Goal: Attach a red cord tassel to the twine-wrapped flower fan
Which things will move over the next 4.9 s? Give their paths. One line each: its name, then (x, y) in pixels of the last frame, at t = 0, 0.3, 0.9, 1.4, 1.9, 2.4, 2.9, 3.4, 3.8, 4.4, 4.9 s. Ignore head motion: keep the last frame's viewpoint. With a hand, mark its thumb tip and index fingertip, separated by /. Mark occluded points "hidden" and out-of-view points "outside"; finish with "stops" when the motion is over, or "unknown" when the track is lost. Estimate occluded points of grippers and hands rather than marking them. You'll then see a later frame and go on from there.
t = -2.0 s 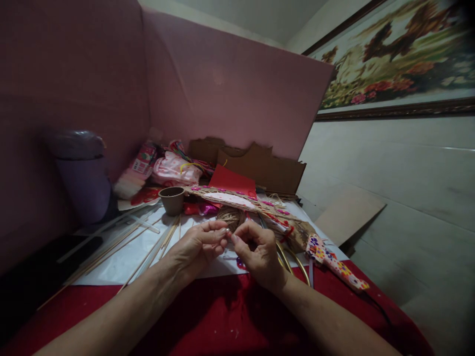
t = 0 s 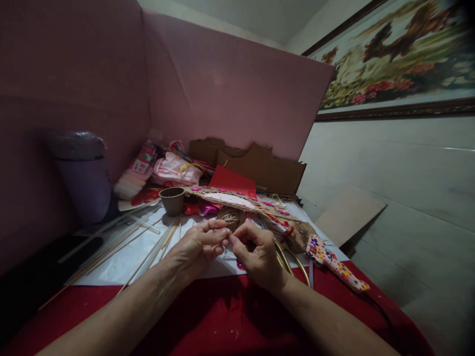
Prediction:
twine-wrapped flower fan: (237, 202) (237, 202) (237, 202) (237, 202) (237, 202) (237, 202) (236, 194) (231, 186) stops
gold-handled scissors: (287, 259) (287, 259) (287, 259) (287, 259) (287, 259) (287, 259) (287, 259) (283, 269) (276, 265) (274, 255) (273, 252)
red cord with purple beads: (240, 262) (240, 262) (239, 260) (236, 258) (239, 257) (242, 253) (241, 248) (240, 251) (238, 254) (232, 258) (233, 261)
left hand: (229, 235)/(224, 224) (229, 234)/(224, 224) (233, 230)/(230, 226) (233, 222)/(219, 235) (226, 227)/(225, 221) (226, 221)/(223, 222) (227, 218)/(220, 223) (230, 221)/(222, 234) (230, 222)/(224, 235) (231, 223)/(224, 236) (233, 223)/(226, 233)
right hand: (230, 239)/(233, 247) (231, 237)/(234, 247) (233, 234)/(233, 242) (227, 238)/(229, 244) (232, 228)/(233, 237) (232, 224)/(228, 228) (294, 209)/(293, 223) (254, 242)/(251, 240) (245, 242)/(246, 237) (265, 243)/(262, 248) (272, 237)/(272, 251)

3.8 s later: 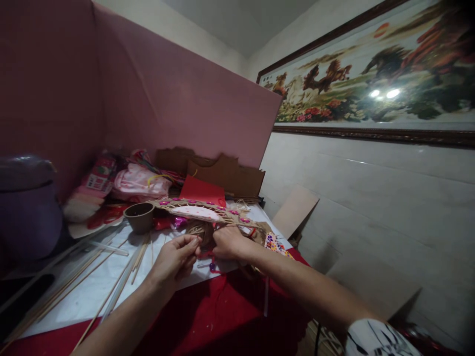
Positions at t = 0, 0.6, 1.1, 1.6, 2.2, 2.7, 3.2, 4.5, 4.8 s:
gold-handled scissors: (242, 265) (240, 259) (239, 257) (233, 258) (225, 250) (223, 251) (237, 255) (253, 259) (253, 259)
red cord with purple beads: (212, 264) (207, 268) (208, 271) (208, 270) (209, 271) (209, 270) (209, 271) (201, 268) (203, 269)
left hand: (204, 238)/(199, 249) (205, 238)/(199, 250) (206, 238)/(201, 247) (210, 240)/(206, 250) (212, 243)/(210, 254) (214, 247)/(209, 257) (214, 243)/(211, 250) (202, 239)/(195, 242) (195, 231)/(189, 236)
right hand: (217, 250)/(217, 245) (233, 250)/(231, 254) (238, 244)/(238, 255) (224, 242)/(220, 254) (222, 250)/(218, 255) (224, 247)/(221, 256) (235, 253)/(232, 257) (195, 246)/(199, 251) (201, 247)/(203, 253)

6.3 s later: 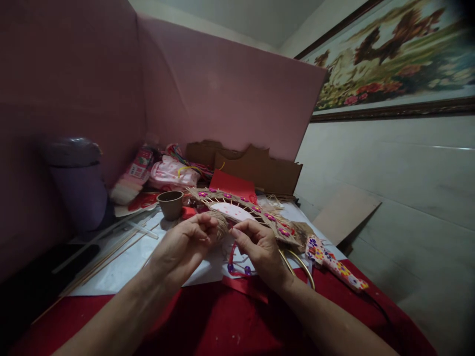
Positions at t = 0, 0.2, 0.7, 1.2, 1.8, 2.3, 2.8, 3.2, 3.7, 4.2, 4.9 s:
red cord with purple beads: (231, 258) (231, 258) (234, 259) (249, 266) (235, 259) (233, 260) (232, 260) (233, 261) (235, 260) stops
right hand: (233, 231)/(234, 239) (233, 231)/(234, 240) (234, 229)/(235, 237) (235, 230)/(235, 239) (231, 235)/(229, 242) (230, 237)/(229, 244) (230, 235)/(229, 240) (233, 233)/(233, 240) (238, 234)/(238, 242) (237, 241)/(237, 247) (239, 242)/(241, 250)

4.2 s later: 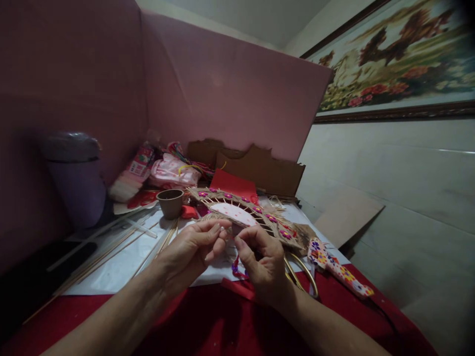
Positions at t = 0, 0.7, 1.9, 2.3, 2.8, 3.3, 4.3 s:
small pearl bead: (223, 228) (229, 234) stops
left hand: (226, 232)/(230, 226) (231, 239)/(232, 233) (238, 239)/(232, 237) (239, 239)/(232, 238) (239, 240)/(232, 239) (239, 239)/(231, 236) (240, 237)/(232, 241)

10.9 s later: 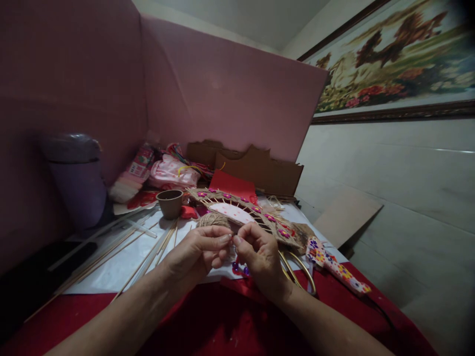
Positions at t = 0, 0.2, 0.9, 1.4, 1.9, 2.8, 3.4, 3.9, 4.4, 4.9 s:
right hand: (235, 238)/(240, 247) (235, 238)/(240, 247) (234, 238)/(237, 244) (234, 239)/(236, 246) (233, 240)/(236, 246) (230, 242)/(233, 240) (231, 239)/(234, 245) stops

